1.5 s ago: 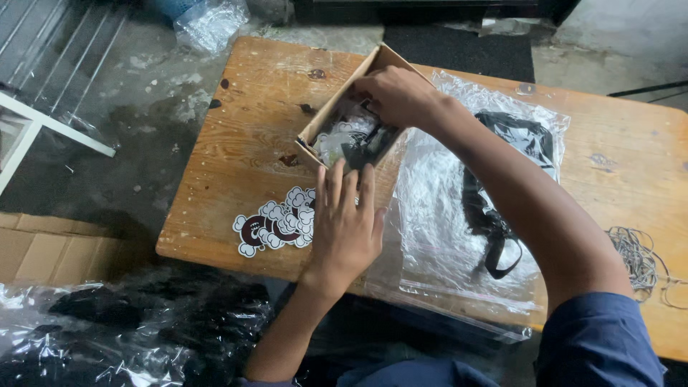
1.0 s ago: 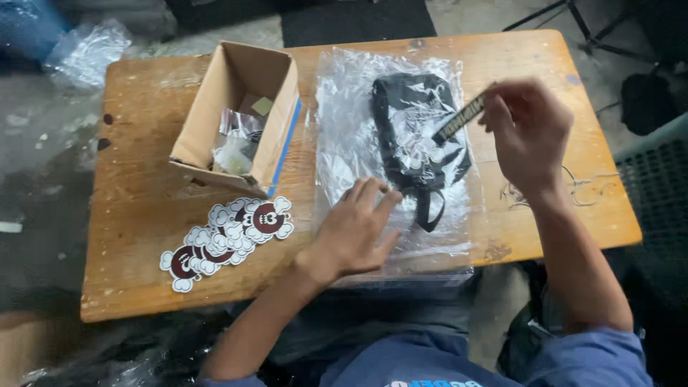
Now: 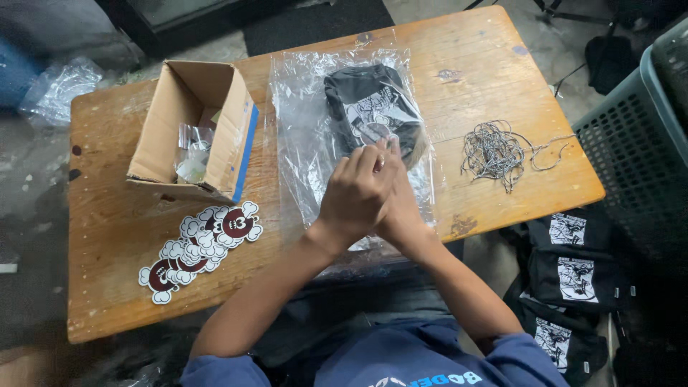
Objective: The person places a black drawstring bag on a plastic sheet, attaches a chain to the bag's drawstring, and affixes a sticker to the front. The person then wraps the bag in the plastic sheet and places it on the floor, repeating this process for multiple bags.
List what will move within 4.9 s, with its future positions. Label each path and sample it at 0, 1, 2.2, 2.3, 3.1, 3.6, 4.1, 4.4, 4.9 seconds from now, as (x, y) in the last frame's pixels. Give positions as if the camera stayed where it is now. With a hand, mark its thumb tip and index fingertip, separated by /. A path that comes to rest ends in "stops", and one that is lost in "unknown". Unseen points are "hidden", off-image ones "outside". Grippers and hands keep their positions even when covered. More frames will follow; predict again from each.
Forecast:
black pouch with white print: (372, 113) (372, 113) (375, 124) (374, 125) (385, 85) (234, 319) outside outside hidden
clear plastic bag: (349, 145) (352, 150) (349, 128) (349, 128) (348, 83) (203, 298) outside outside hidden
left hand: (378, 174)/(387, 164) (288, 244)/(309, 214) (293, 168)/(281, 153) (287, 165)/(283, 148) (330, 135)/(331, 108) outside outside outside (425, 322)/(423, 321)
right hand: (359, 184)/(362, 155) (457, 203)/(449, 188) (421, 140)/(428, 139) (424, 138)/(430, 137) (411, 110)/(414, 87) (314, 252)/(302, 248) outside outside (388, 303)/(386, 294)

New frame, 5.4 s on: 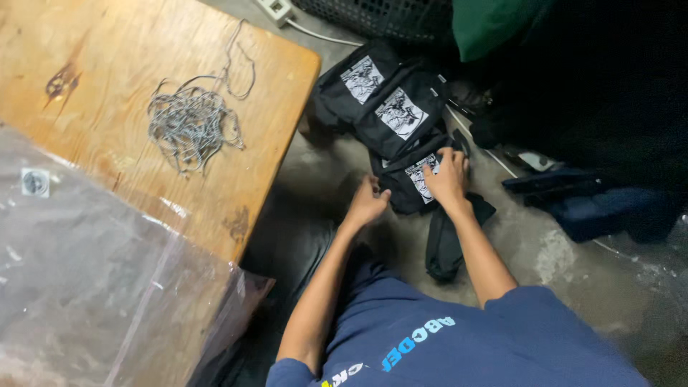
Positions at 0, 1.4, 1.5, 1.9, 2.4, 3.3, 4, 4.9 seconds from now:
black pouch with white print: (423, 178) (78, 382) outside (28, 304) (53, 291) stops
thin gray string: hidden hidden hidden hidden (131, 104) outside hidden outside
left hand: (389, 191)/(379, 181) outside outside outside (89, 381)/(76, 359) outside outside outside
right hand: (426, 168)/(440, 154) (109, 258)/(157, 267) (64, 266)/(94, 282) (62, 266)/(123, 243) (136, 96)/(138, 95) outside outside outside

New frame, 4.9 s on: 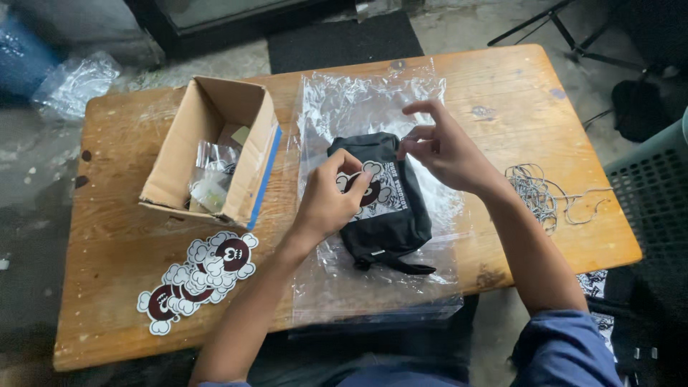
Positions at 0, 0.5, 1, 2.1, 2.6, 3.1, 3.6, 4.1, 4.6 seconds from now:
skull and crossbones tag: (363, 187) (355, 188) (351, 195) (379, 207) (380, 210) (412, 214) (409, 246) (406, 274) (404, 275)
thin gray string: (402, 151) (394, 159) (372, 181) (399, 190) (392, 208) (430, 206) (405, 251) (390, 259) (391, 259)
left hand: (368, 173)/(361, 174) (358, 178)/(354, 183) (361, 183)/(356, 190) (380, 204)/(379, 210) (386, 212)/(382, 212) (400, 226)/(394, 229) (386, 262)/(396, 255) (386, 269)/(383, 279) (387, 278)/(386, 274)
right hand: (408, 151)/(401, 114) (396, 165)/(395, 161) (384, 194)/(386, 193) (411, 176)/(407, 172) (404, 187)/(403, 187) (443, 189)/(440, 192) (417, 261)/(422, 260) (403, 271)/(405, 270) (405, 273)/(404, 274)

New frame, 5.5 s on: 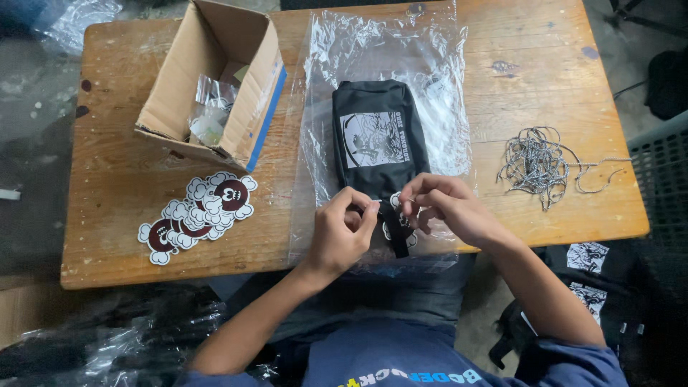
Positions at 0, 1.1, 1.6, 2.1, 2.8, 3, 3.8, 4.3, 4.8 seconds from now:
left hand: (374, 203)/(370, 211) (388, 199)/(373, 199) (392, 208)/(381, 197) (386, 204)/(395, 198) (389, 207)/(393, 209) (396, 215)/(400, 213) (386, 209)/(389, 208) (390, 209)/(394, 213) (386, 202)/(387, 206)
right hand: (417, 199)/(402, 201) (393, 202)/(389, 199) (394, 201)/(390, 199) (396, 215)/(395, 204) (398, 214)/(400, 213) (401, 209)/(397, 215) (399, 210)/(397, 217) (400, 211)/(395, 210) (403, 200)/(403, 197)

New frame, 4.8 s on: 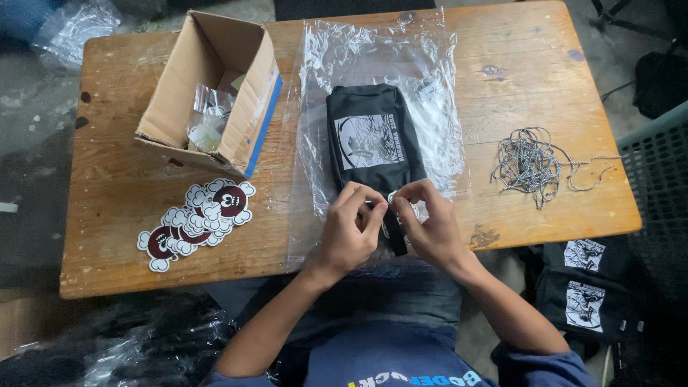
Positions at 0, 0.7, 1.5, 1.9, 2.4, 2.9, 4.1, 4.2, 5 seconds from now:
black pouch with white print: (373, 143) (373, 143) (370, 144) (373, 140) (408, 128) (449, 174) (481, 221) (489, 221) (424, 164)
skull and crossbones tag: (400, 217) (402, 217) (383, 175) (381, 169) (429, 175) (470, 198) (524, 246) (532, 247) (438, 187)
thin gray string: (388, 201) (382, 208) (376, 205) (378, 200) (426, 210) (478, 230) (548, 283) (559, 285) (441, 219)
left hand: (382, 201)/(383, 206) (378, 207)/(378, 208) (340, 174)/(326, 163) (358, 154)/(321, 139) (418, 158)/(376, 142) (356, 194)/(354, 179) (363, 168)/(360, 175) (358, 165)/(359, 172) (396, 170)/(389, 173)
right hand: (399, 199)/(399, 196) (403, 211)/(412, 194) (391, 151)/(390, 115) (398, 165)/(414, 138) (434, 185)/(438, 172) (481, 201)/(485, 195) (544, 243)/(536, 237) (555, 246)/(548, 239) (466, 190)/(455, 191)

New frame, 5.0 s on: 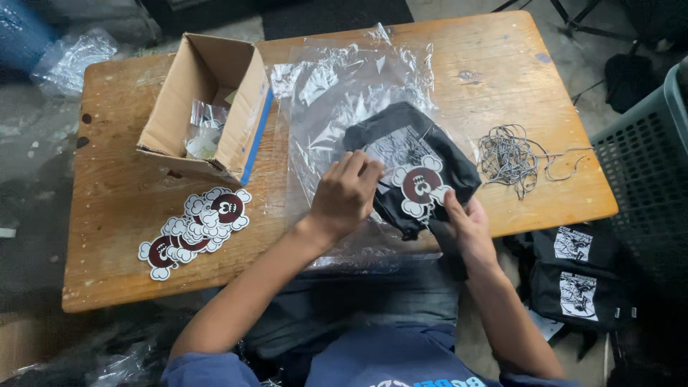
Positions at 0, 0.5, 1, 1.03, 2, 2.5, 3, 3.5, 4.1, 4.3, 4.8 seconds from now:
black pouch with white print: (409, 167) (383, 111) (385, 108) (387, 107) (379, 110) stops
clear plastic bag: (365, 134) (364, 135) (364, 138) (364, 137) (362, 148) (362, 148) (362, 148) (362, 148) (362, 148) (362, 148) (362, 140)
skull and crossbones tag: (421, 185) (387, 114) (385, 115) (386, 113) (383, 134) stops
open cardboard box: (208, 110) (208, 110) (208, 110) (208, 110) (208, 110) (208, 110) (193, 105) (220, 107) (191, 107) (205, 103) (211, 105)
small black and white sticker: hidden hidden hidden hidden hidden hidden hidden hidden hidden (308, 76) (412, 181)
left hand: (381, 171)/(375, 174) (368, 185)/(371, 191) (317, 202)/(315, 171) (315, 201)/(316, 177) (356, 147)/(349, 118) (368, 142)/(343, 106) (245, 173)/(198, 145) (240, 197)/(211, 169) (235, 179)/(197, 149) (244, 166)/(202, 138) (365, 196)/(366, 175)
right hand: (446, 186)/(438, 188) (403, 120)/(396, 128) (403, 130)/(400, 136) (401, 134)/(402, 138) (396, 146)/(411, 108) (345, 117)/(356, 80) (196, 82)/(211, 82) (216, 85)/(226, 83) (183, 61)/(186, 50) (278, 78)/(285, 81) (428, 223)/(422, 185)

